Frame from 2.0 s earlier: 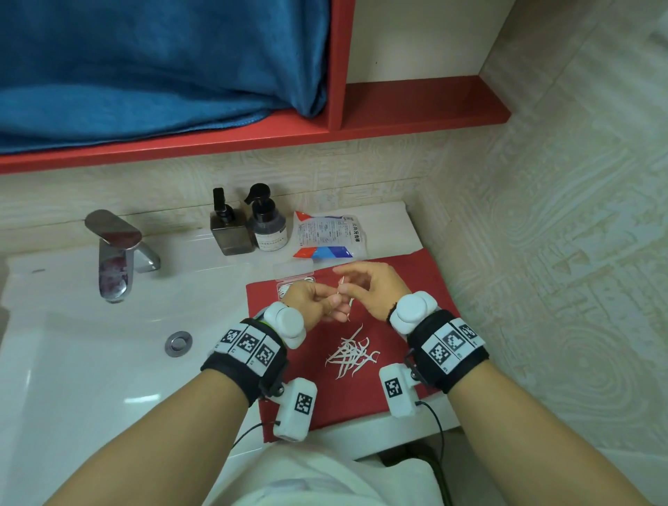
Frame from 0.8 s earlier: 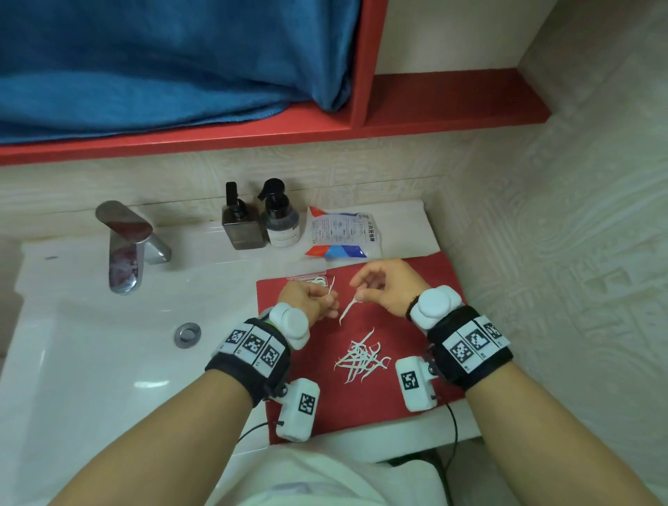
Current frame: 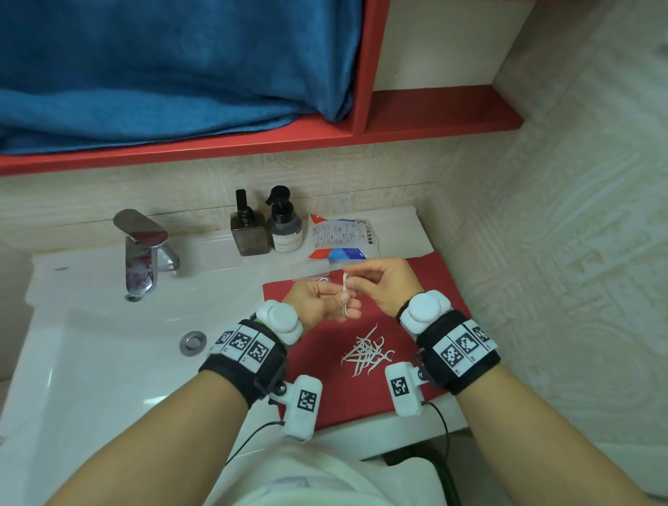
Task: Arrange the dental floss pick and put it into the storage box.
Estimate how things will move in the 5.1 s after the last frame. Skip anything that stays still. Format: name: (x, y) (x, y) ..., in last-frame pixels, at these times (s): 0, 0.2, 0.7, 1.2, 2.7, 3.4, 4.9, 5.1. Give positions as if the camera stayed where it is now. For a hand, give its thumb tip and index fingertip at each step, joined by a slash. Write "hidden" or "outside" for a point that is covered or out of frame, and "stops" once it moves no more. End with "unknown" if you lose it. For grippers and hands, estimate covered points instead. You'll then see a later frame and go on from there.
bunch of white floss picks: (345, 293) (342, 289) (339, 290) (330, 284) (339, 297) (334, 301) (312, 290) (318, 287)
left hand: (349, 296)/(354, 297) (346, 294)/(351, 294) (343, 287)/(348, 291) (335, 287)/(339, 293) (342, 299)/(346, 303) (341, 296)/(345, 300) (319, 290)/(323, 294) (324, 286)/(330, 290)
right hand: (348, 285)/(343, 270) (341, 281)/(338, 262) (339, 273)/(338, 267) (352, 300)/(353, 286) (343, 289)/(343, 281) (330, 283)/(332, 275) (335, 288)/(326, 269) (333, 279)/(326, 272)

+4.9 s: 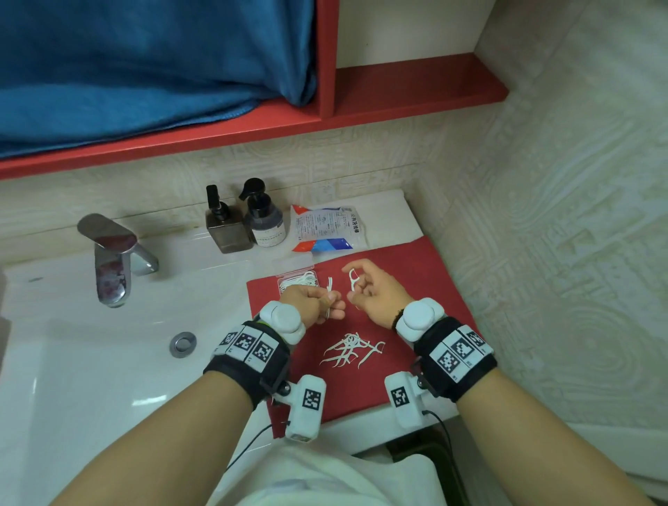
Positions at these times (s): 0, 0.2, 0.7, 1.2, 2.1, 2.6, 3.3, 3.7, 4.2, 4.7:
bunch of white floss picks: (329, 295) (335, 292) (346, 296) (345, 300) (338, 304) (356, 309) (354, 313) (346, 302) (331, 305) (322, 294)
left hand: (335, 296)/(339, 299) (340, 292)/(346, 295) (350, 296)/(360, 297) (351, 303)/(356, 306) (341, 308)/(345, 312) (360, 307)/(368, 311) (360, 303)/(367, 307) (348, 303)/(355, 308) (333, 306)/(340, 309) (325, 296)/(331, 298)
right hand: (351, 294)/(343, 275) (350, 285)/(344, 278) (349, 283)/(350, 271) (364, 303)/(358, 293) (367, 320)/(364, 316) (362, 299)/(359, 291) (354, 293)/(354, 285) (369, 298)/(360, 294) (356, 329)/(354, 327) (351, 289)/(351, 292)

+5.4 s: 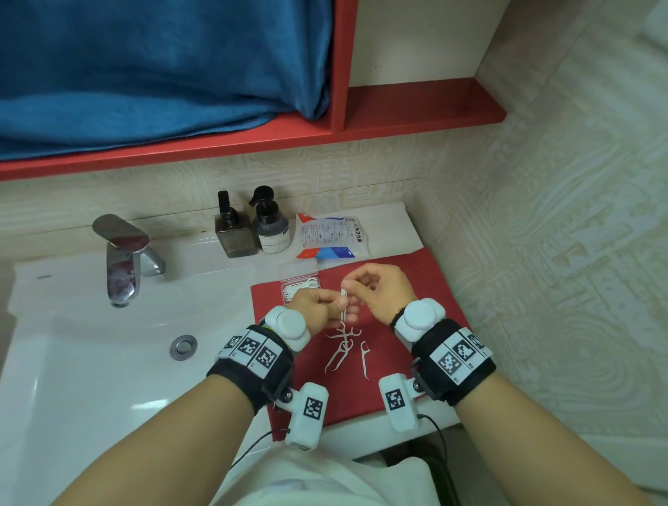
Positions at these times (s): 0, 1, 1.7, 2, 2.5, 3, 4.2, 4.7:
white floss pick: (343, 332) (362, 329) (362, 331) (361, 311) (348, 304) hidden hidden hidden
white floss pick: (347, 335) (347, 335) (347, 335) (347, 335) (347, 335) (347, 335) (366, 354) (369, 354)
left hand: (346, 302)/(353, 302) (345, 302)/(352, 309) (343, 308)/(350, 313) (341, 305)/(346, 310) (343, 308)/(345, 314) (356, 300)/(361, 308) (351, 305)/(358, 311) (342, 314)/(349, 320)
right hand: (343, 285)/(345, 284) (364, 331)/(364, 316) (365, 328)/(359, 327) (370, 299)/(368, 303) (355, 290)/(352, 286) (357, 284)/(358, 286) (372, 343)/(373, 325) (379, 342)/(374, 346)

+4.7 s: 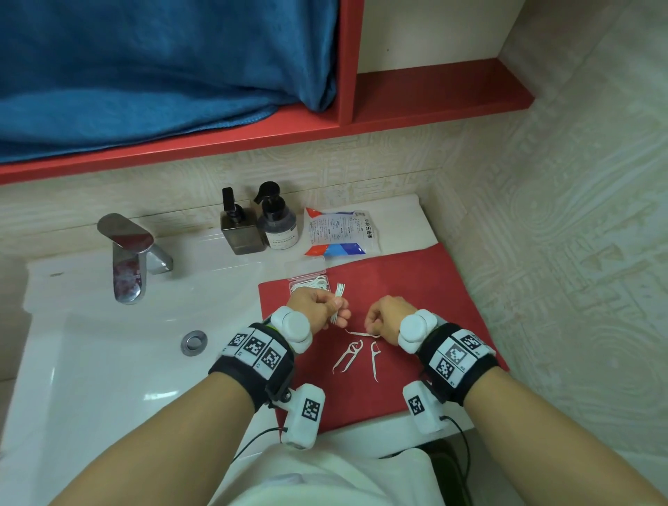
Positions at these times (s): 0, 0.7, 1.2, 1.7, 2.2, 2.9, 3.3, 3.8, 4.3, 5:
bunch of white floss picks: (337, 299) (346, 292) (345, 290) (338, 290) (333, 299) (333, 294) (341, 305) (337, 294) (337, 302) (343, 313)
white floss pick: (363, 334) (347, 301) hidden hidden hidden hidden hidden hidden hidden hidden
white floss pick: (342, 358) (342, 358) (342, 358) (342, 358) (339, 343) (342, 316) hidden hidden hidden hidden
white floss pick: (352, 358) (352, 358) (352, 358) (352, 358) (352, 358) (352, 358) (352, 358) (352, 358) (356, 351) (350, 324)
left hand: (337, 302)/(345, 307) (347, 296)/(350, 303) (346, 291)/(352, 299) (340, 293)/(347, 298) (330, 300)/(338, 308) (330, 297)/(338, 304) (343, 303)/(352, 312) (341, 294)/(348, 302) (336, 302)/(343, 310) (342, 316)/(347, 325)
right hand: (375, 329)/(370, 332) (354, 290)/(356, 287) (347, 278)/(348, 278) (346, 266)/(344, 276) (346, 339)/(347, 323) (352, 306)/(344, 303) (351, 296)/(353, 291) (351, 291)/(354, 282) (362, 349)/(357, 331) (360, 312)/(355, 307)

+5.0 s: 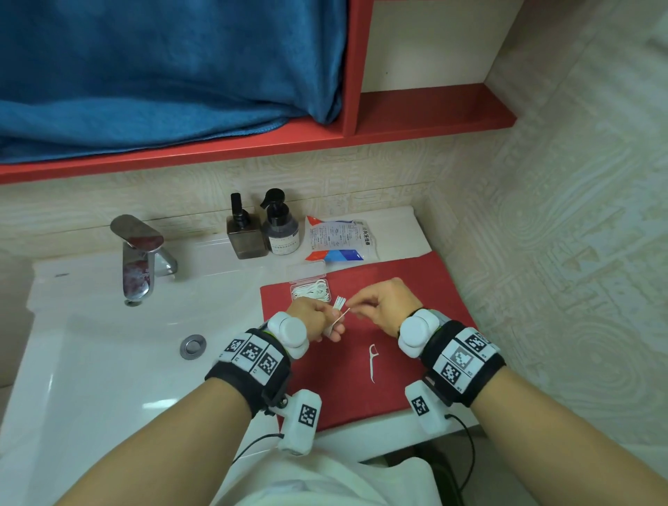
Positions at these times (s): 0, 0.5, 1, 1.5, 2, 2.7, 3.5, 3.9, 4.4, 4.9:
bunch of white floss picks: (336, 310) (336, 304) (338, 307) (332, 302) (322, 296) (304, 286) (305, 288) (300, 285) (284, 271) (279, 259)
white floss pick: (372, 362) (372, 362) (372, 362) (372, 362) (357, 334) (311, 290) hidden hidden hidden hidden
left hand: (335, 313)/(340, 322) (335, 307)/(339, 319) (342, 304)/(350, 312) (336, 302)/(342, 310) (326, 300)/(333, 306) (309, 295)/(316, 302) (314, 297)/(321, 302) (305, 295)/(310, 303) (288, 289)/(296, 286) (288, 268)/(295, 268)
right hand: (353, 308)/(347, 303) (346, 313)/(344, 304) (349, 299)/(352, 292) (345, 297)/(342, 286) (357, 329)/(354, 316) (322, 298)/(324, 290) (317, 292)/(318, 286) (309, 290)/(302, 281) (292, 287)/(302, 279) (292, 276)/(290, 280)

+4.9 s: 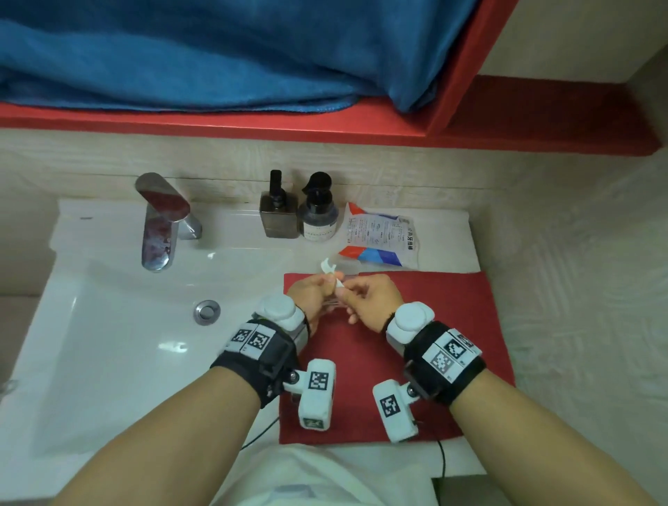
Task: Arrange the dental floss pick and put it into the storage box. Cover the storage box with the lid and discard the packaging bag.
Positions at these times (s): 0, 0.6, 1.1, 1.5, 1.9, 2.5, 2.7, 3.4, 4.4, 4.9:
bunch of white floss picks: (333, 276) (345, 290) (353, 293) (354, 297) (348, 292) (366, 298) (366, 298) hidden hidden hidden
clear plastic storage box with lid: (340, 292) (340, 292) (340, 292) (340, 292) (340, 292) (340, 292) (378, 305) (397, 469) outside hidden
white, blue and orange packaging bag: (378, 238) (378, 238) (378, 238) (378, 238) (378, 238) (378, 238) (378, 238) hidden outside outside
left hand: (335, 276)/(343, 278) (337, 286)/(340, 283) (327, 282)/(333, 286) (321, 280)/(325, 287) (323, 278)/(326, 289) (327, 273)/(330, 286) (348, 264)/(350, 289) (379, 440)/(378, 417) outside outside
right hand: (339, 290)/(335, 293) (352, 295)/(356, 303) (365, 292)/(366, 301) (361, 295)/(366, 309) (356, 284)/(368, 306) (392, 268)/(387, 269) (400, 277)/(393, 289) (412, 453)/(429, 450) outside outside

